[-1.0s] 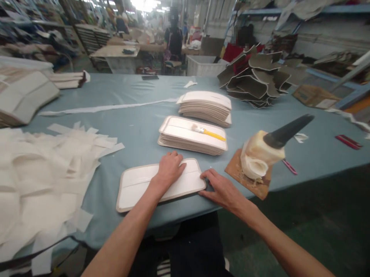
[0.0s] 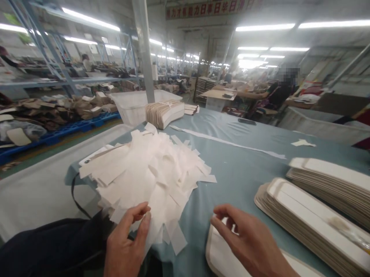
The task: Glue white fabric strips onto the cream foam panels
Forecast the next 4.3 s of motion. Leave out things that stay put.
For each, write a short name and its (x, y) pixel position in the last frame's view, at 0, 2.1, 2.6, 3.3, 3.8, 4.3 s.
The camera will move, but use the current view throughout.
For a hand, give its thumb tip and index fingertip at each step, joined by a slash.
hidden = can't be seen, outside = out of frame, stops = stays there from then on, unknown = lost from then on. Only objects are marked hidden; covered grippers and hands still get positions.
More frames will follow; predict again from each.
white fabric strip: hidden (251, 112) outside outside (258, 269) (254, 264)
right hand: (213, 217)/(214, 219) (254, 101)/(253, 110) outside (253, 248)/(258, 264) (234, 236)/(243, 253) (233, 235)/(241, 250)

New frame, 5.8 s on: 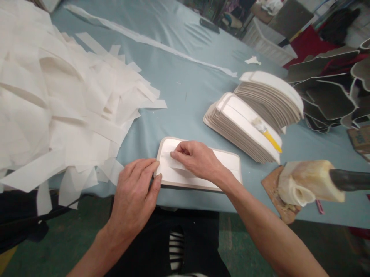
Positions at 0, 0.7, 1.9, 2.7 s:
left hand: (157, 175)/(160, 164) (158, 176)/(160, 164) (155, 159)/(157, 154) (152, 159)/(155, 154)

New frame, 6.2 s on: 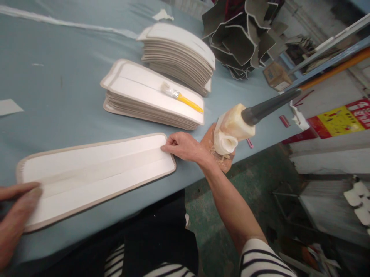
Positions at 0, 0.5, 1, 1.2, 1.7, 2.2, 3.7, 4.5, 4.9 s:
yellow-handled glue brush: (182, 99) (182, 99) (182, 99) (182, 99) (182, 99) (182, 99) (178, 97) (179, 89) (165, 67)
right hand: (163, 148)/(169, 152) (165, 151)/(170, 152) (108, 139)/(110, 138) (106, 144)/(108, 142) (116, 170)/(124, 161) (118, 160)/(124, 158) (184, 102)/(187, 96) (187, 83)/(189, 88) (174, 39)/(172, 53)

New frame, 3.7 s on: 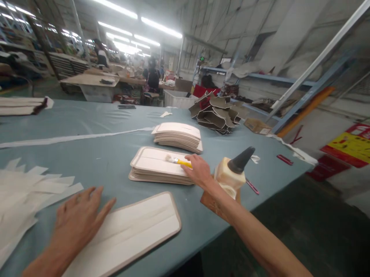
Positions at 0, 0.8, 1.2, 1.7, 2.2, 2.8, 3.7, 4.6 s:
yellow-handled glue brush: (180, 162) (179, 157) (167, 149) (152, 151) (185, 153) (206, 154) (154, 147) (215, 170)
left hand: (111, 196)/(108, 188) (161, 175)/(162, 170) (163, 174)/(162, 172) (163, 175)/(162, 172) (165, 172)/(164, 170) (166, 172)/(164, 168) (163, 174)/(163, 171) (167, 166)/(165, 169)
right hand: (184, 166)/(185, 162) (183, 156)/(185, 157) (172, 143)/(172, 146) (154, 146)/(155, 151) (188, 147)/(188, 152) (208, 147)/(207, 152) (158, 140)/(155, 147) (227, 166)/(221, 169)

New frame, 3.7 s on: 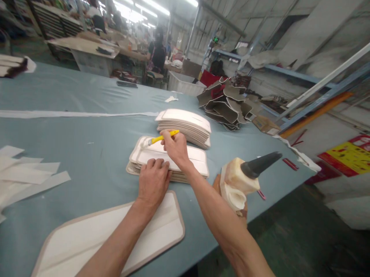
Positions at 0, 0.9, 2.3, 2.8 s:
cream foam panel with beige edging: (171, 156) (176, 156) (132, 224) (121, 246)
yellow-handled glue brush: (160, 138) (228, 175) (184, 161) (184, 161)
left hand: (168, 171)/(167, 167) (174, 164)/(170, 165) (100, 269)/(115, 251) outside
right hand: (165, 130)/(161, 138) (253, 174)/(243, 175) (181, 223)/(191, 231) (169, 240)/(177, 213)

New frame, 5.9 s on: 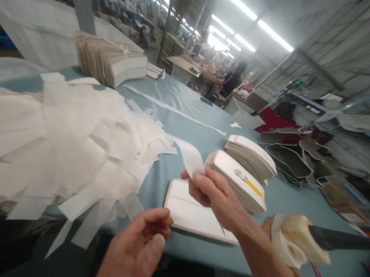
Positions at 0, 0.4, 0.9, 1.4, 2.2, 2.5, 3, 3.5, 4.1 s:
white fabric strip: (195, 165) (210, 263) (217, 267) (215, 234) (206, 212) stops
left hand: (164, 251)/(171, 220) (205, 236)/(203, 231) (228, 248)/(223, 260) (234, 243)/(241, 251) (193, 232)/(198, 230) (182, 232)/(187, 229) (172, 216)/(177, 209) (181, 219)/(181, 202) (184, 221)/(180, 200)
right hand: (192, 175)/(184, 183) (224, 272)/outside (223, 254)/(214, 240) (213, 217)/(210, 228) (188, 196)/(191, 201) (187, 197)/(192, 203) (187, 197)/(191, 202) (186, 196)/(189, 203) (192, 202)/(196, 205)

